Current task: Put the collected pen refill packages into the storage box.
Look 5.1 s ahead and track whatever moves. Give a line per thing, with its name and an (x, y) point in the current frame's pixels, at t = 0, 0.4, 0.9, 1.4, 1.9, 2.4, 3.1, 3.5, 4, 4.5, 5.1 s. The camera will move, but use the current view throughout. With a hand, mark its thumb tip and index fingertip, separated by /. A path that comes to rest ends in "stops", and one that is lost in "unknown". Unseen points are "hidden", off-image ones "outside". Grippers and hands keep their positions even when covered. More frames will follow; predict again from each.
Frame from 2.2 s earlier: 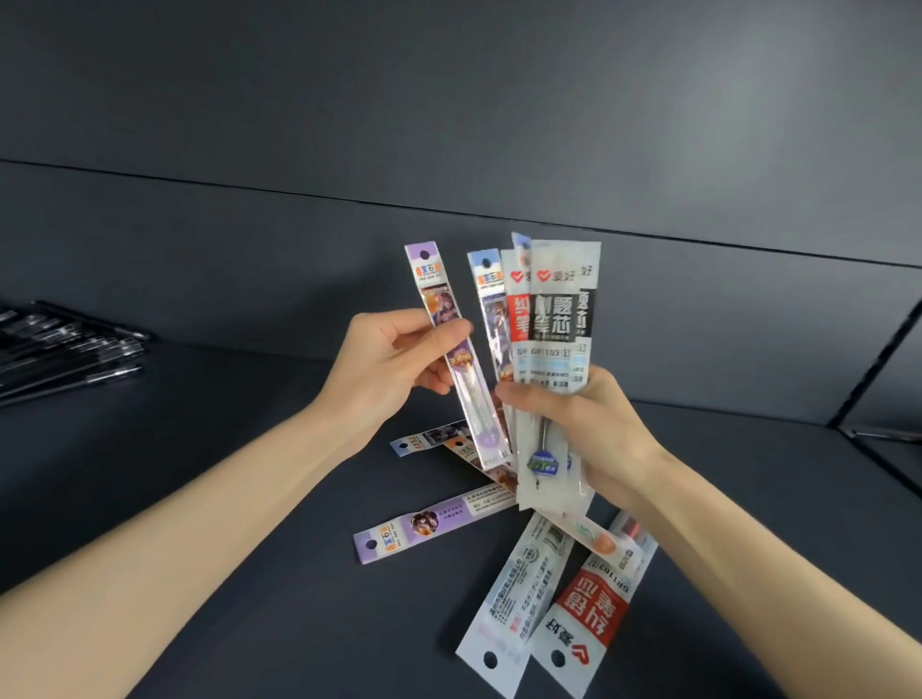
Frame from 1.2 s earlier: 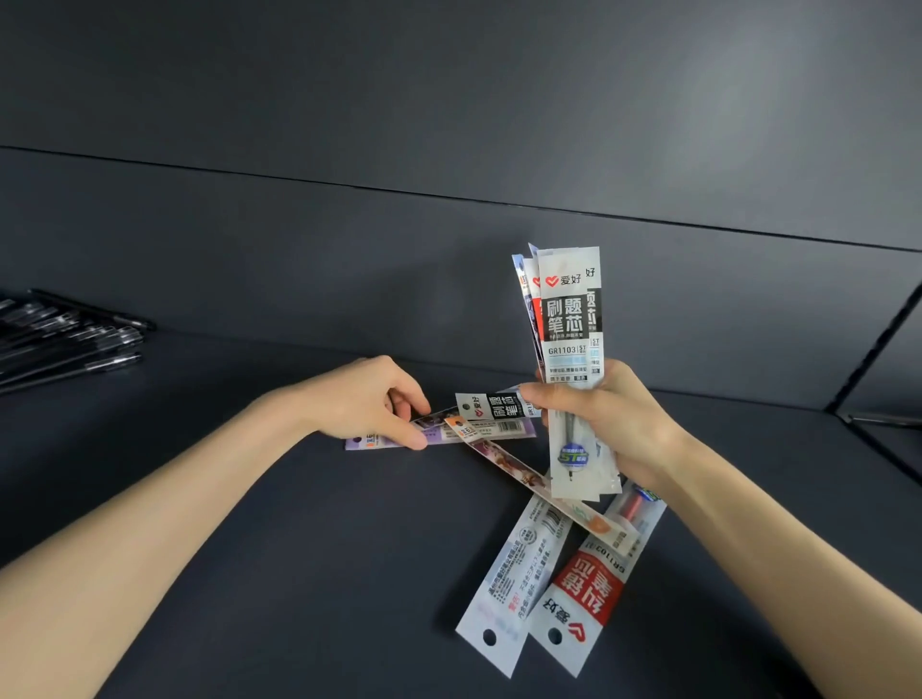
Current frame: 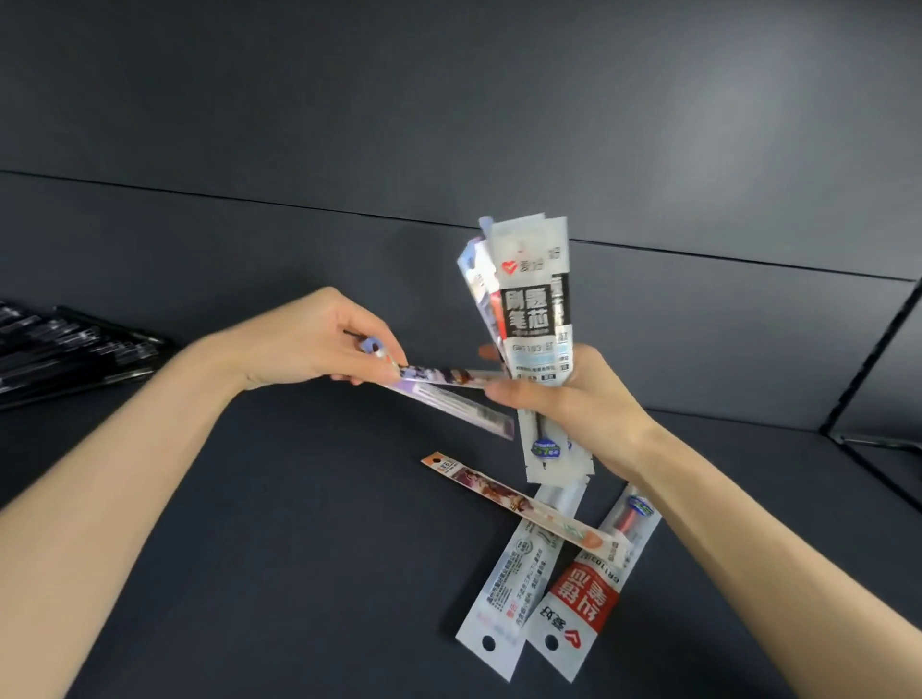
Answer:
bundle of pen refill packages: (536, 350) (531, 370) (522, 375) (480, 359) (511, 331) (735, 441) (762, 484) (761, 483) (605, 430) (513, 346) (618, 364)
narrow purple refill package: (436, 399) (446, 385) (474, 361) hidden hidden hidden hidden hidden hidden hidden hidden
narrow blue refill package: (439, 375) (471, 345) hidden hidden hidden hidden hidden hidden hidden hidden hidden
wide white refill package: (520, 574) (520, 574) (520, 574) (520, 574) (520, 574) (520, 574) (546, 602) (545, 612) (515, 463) (451, 310) hidden
red-label refill package: (594, 579) (594, 579) (594, 579) (594, 579) (594, 579) (594, 579) (604, 558) (614, 573) (532, 432) (469, 328) hidden
left hand: (398, 380)/(407, 380) (422, 352)/(434, 313) (494, 336)/(466, 294) (527, 325)/(521, 313) (555, 294)/(541, 291) (633, 497)/(599, 456) (604, 607)/(597, 533) (588, 608)/(605, 540) (532, 433)/(505, 329) (461, 315)/(469, 319) (499, 486)/(509, 462)
right hand: (485, 386)/(480, 352) (480, 398)/(475, 375) (465, 402)/(468, 377) (445, 401)/(447, 378) (464, 371)/(465, 360) (658, 470)/(666, 465) (696, 530)/(694, 510) (699, 538)/(681, 495) (569, 491)/(552, 458) (457, 372)/(461, 342) (561, 382)/(572, 364)

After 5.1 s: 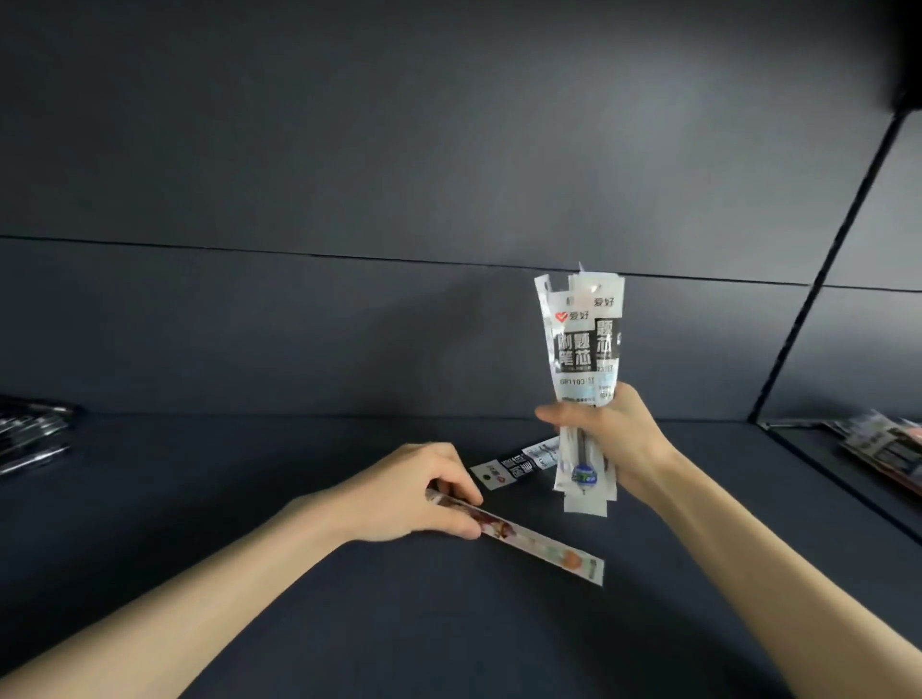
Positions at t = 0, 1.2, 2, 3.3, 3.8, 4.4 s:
bundle of pen refill packages: (585, 389) (556, 407) (491, 414) (446, 397) (429, 420) (424, 411)
narrow orange refill package: (516, 535) (501, 509) (415, 468) (397, 350) hidden hidden
black-label refill package: (530, 460) (458, 457) (433, 431) (409, 365) hidden hidden
left hand: (484, 527)/(489, 498) (452, 477)/(446, 449) (420, 437)/(417, 424) (464, 365)/(450, 326) (469, 391)/(471, 369) (462, 397)/(465, 366)
right hand: (532, 412)/(542, 393) (506, 439)/(513, 432) (467, 462)/(453, 440) (403, 436)/(408, 389) (387, 491)/(390, 450) (384, 492)/(386, 444)

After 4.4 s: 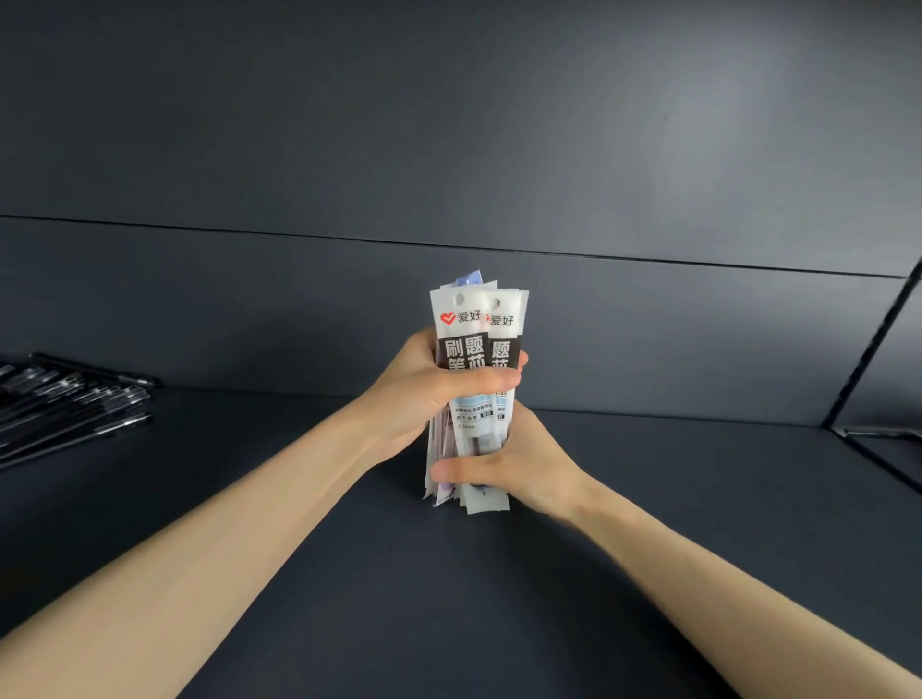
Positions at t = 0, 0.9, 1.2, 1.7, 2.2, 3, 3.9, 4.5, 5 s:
bundle of pen refill packages: (475, 395) (468, 394) (461, 389) (697, 438) outside outside outside outside outside
left hand: (516, 381)/(518, 351) (510, 371)/(513, 365) (493, 339)/(499, 344) (736, 377)/(734, 366) outside outside outside outside outside
right hand: (434, 472)/(436, 425) (429, 456)/(427, 435) (442, 424)/(434, 401) (670, 477)/(647, 459) outside outside outside outside outside

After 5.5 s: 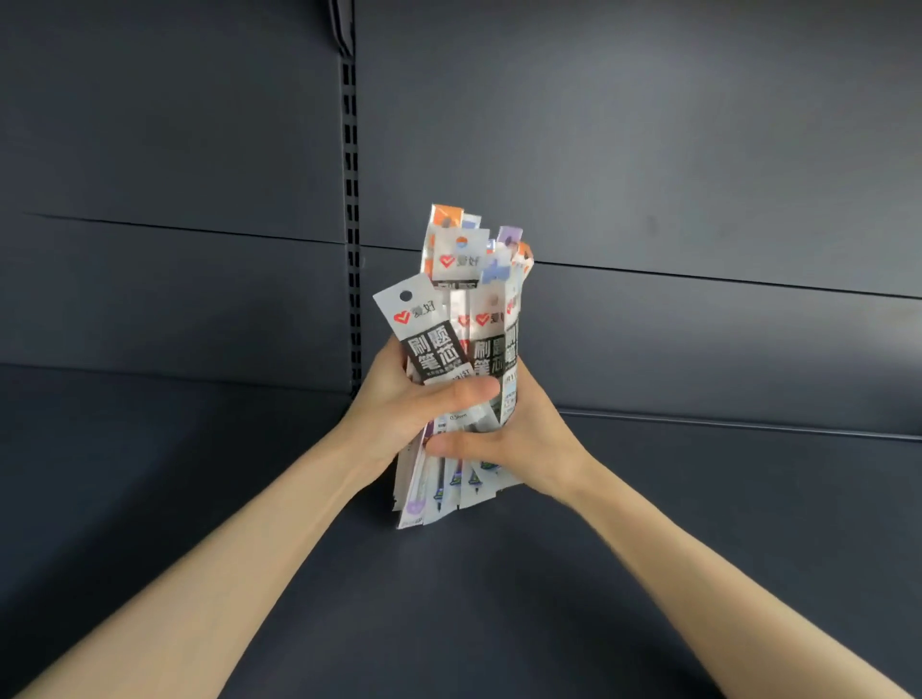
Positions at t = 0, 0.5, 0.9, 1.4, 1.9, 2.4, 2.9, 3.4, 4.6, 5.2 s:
bundle of pen refill packages: (461, 372) (457, 390) (449, 402) (455, 400) (453, 395) (611, 425) outside outside outside outside
left hand: (498, 396)/(481, 338) (494, 416)/(479, 352) (480, 412)/(476, 359) (485, 419)/(486, 369) (485, 418)/(494, 377) (661, 411)/(667, 393) outside outside outside outside
right hand: (429, 443)/(450, 361) (421, 463)/(458, 370) (423, 474)/(448, 375) (414, 470)/(449, 384) (419, 454)/(433, 383) (583, 473)/(580, 414) outside outside outside outside

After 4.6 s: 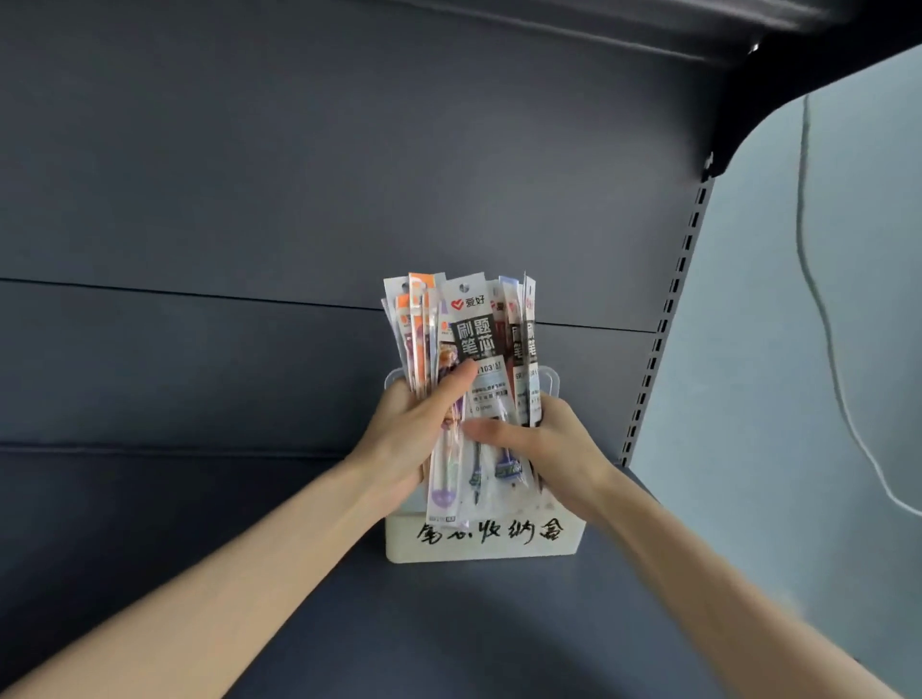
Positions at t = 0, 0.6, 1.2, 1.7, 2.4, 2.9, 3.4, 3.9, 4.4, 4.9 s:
bundle of pen refill packages: (468, 399) (471, 390) (356, 469) (362, 466) (494, 401) (491, 460) (487, 472) stops
left hand: (477, 366)/(469, 366) (463, 374)/(460, 361) (397, 426)/(401, 427) (402, 427)/(404, 416) (492, 370)/(485, 368) (434, 423)/(426, 436) (448, 448)/(447, 424) (450, 468)/(453, 453) (440, 439)/(416, 465) (453, 439)/(444, 449)
right hand: (464, 427)/(460, 399) (495, 406)/(496, 385) (495, 508)/(472, 484) (458, 487)/(449, 457) (511, 451)/(491, 414) (508, 484)/(496, 466) (504, 493)/(480, 418) (498, 469)/(474, 440) (500, 468)/(482, 448) (504, 454)/(481, 437)

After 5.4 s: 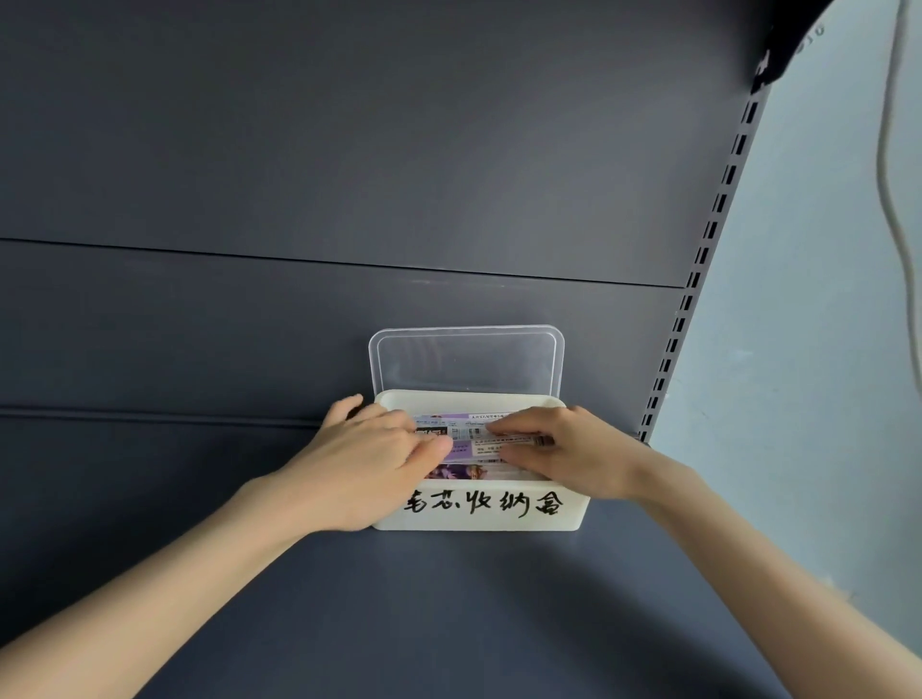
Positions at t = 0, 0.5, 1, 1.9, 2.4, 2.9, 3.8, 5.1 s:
clear plastic box lid: (465, 363) (465, 363) (467, 365) (478, 445) (475, 420) stops
left hand: (441, 431)/(431, 453) (436, 402)/(413, 446) (396, 363)/(383, 354) (413, 382)/(408, 394) (422, 385)/(413, 376) (440, 400)/(431, 374) (431, 396)/(437, 384) (413, 389)/(413, 373)
right hand: (504, 442)/(482, 419) (506, 430)/(495, 415) (530, 389)/(552, 340) (534, 412)/(541, 387) (523, 401)/(531, 381) (525, 407)/(534, 412) (526, 413)/(527, 406) (524, 419)/(529, 386)

